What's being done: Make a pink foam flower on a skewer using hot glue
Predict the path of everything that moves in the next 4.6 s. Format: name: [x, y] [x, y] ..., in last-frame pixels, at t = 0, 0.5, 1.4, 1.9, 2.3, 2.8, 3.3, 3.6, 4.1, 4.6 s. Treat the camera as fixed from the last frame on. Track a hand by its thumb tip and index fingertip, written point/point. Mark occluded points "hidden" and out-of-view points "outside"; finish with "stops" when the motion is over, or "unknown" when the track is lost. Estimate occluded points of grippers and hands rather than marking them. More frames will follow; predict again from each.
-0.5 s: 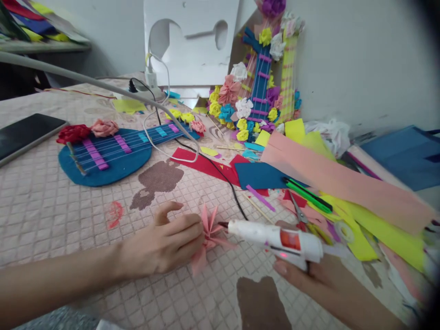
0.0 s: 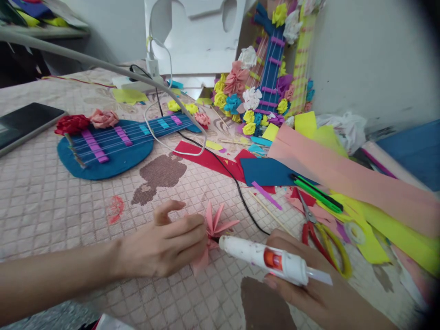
white hot glue gun: [267, 258] [263, 260] [283, 262] [289, 217] [274, 158] [277, 243] [271, 246] [270, 235] [271, 247] [293, 213]
left hand: [198, 244]/[197, 245] [199, 243]/[200, 243] [201, 237]/[205, 235] [204, 233]/[208, 233] [206, 235]/[208, 233] [204, 233]/[208, 232] [203, 234]/[209, 233] [205, 234]/[208, 233] [204, 234]/[207, 233] [205, 235]/[205, 235]
right hand: [266, 272]/[272, 272] [264, 274]/[275, 277] [274, 277]/[276, 273] [282, 238]/[287, 245] [266, 173]/[267, 182] [276, 256]/[287, 258] [273, 261]/[285, 262] [270, 247]/[276, 247] [271, 261]/[287, 263] [284, 228]/[279, 222]

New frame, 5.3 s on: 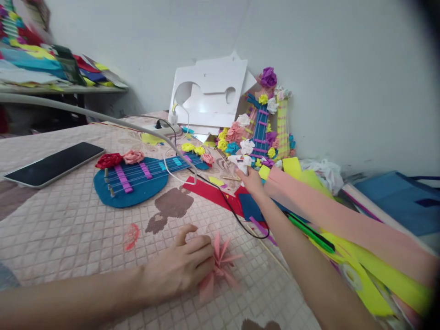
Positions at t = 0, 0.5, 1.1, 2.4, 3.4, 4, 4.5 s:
pink foam flower: [218, 264] [217, 265] [217, 265] [218, 262] [217, 262] [220, 260] [220, 245]
left hand: [215, 266]/[206, 270] [212, 264]/[206, 269] [213, 265]/[208, 268] [213, 262]/[213, 266] [209, 221]/[212, 228] [216, 246]/[216, 243] [218, 218]/[223, 214]
right hand: [237, 171]/[237, 171] [234, 177]/[236, 173] [248, 182]/[251, 175] [227, 269]/[226, 242] [248, 272]/[245, 276] [242, 276]/[235, 260] [238, 275]/[232, 265]

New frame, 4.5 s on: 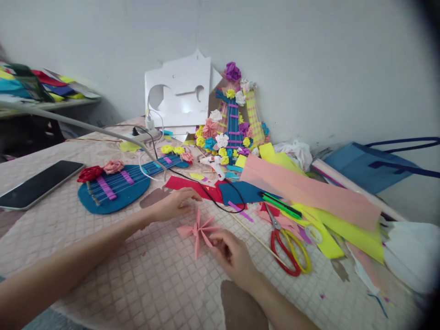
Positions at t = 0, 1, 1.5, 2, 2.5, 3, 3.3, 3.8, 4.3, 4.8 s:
pink foam flower: [199, 229] [195, 223] [197, 224] [199, 220] [200, 223] [200, 221] stops
wooden skewer: [258, 240] [258, 240] [258, 240] [243, 225] [220, 235] [213, 233] [210, 235] [214, 240] [204, 238] [204, 238]
left hand: [196, 207]/[201, 203] [186, 206]/[198, 204] [186, 221]/[186, 224] [190, 208]/[192, 212] [191, 231]/[189, 223] [188, 227]/[190, 223] [190, 226]/[188, 225] [192, 238]/[196, 234] [195, 237]/[199, 237] [195, 239]/[194, 242]
right hand: [214, 249]/[210, 242] [218, 242]/[216, 245] [214, 241]/[211, 244] [246, 226]/[246, 228] [227, 237]/[218, 236] [210, 234]/[207, 234] [208, 237]/[206, 235] [206, 239]/[201, 234] stops

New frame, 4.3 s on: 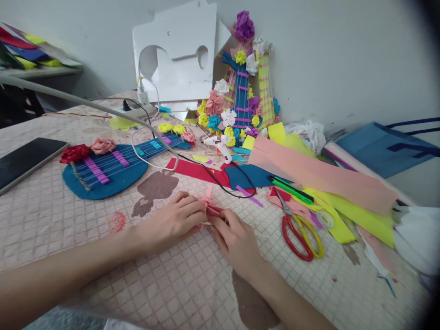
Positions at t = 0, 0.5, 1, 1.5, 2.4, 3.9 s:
wooden skewer: [212, 225] [212, 224] [211, 223] [230, 232] hidden [231, 231]
left hand: [202, 224]/[207, 224] [203, 227]/[201, 229] [203, 225]/[199, 230] [201, 222]/[203, 226] [203, 221]/[204, 225] [208, 225]/[205, 223]

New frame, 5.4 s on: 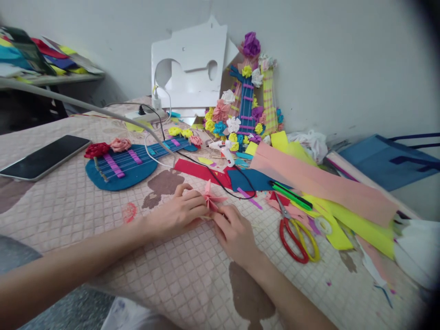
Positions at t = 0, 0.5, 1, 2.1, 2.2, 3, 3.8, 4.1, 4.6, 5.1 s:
wooden skewer: [211, 219] hidden hidden [234, 220] stops

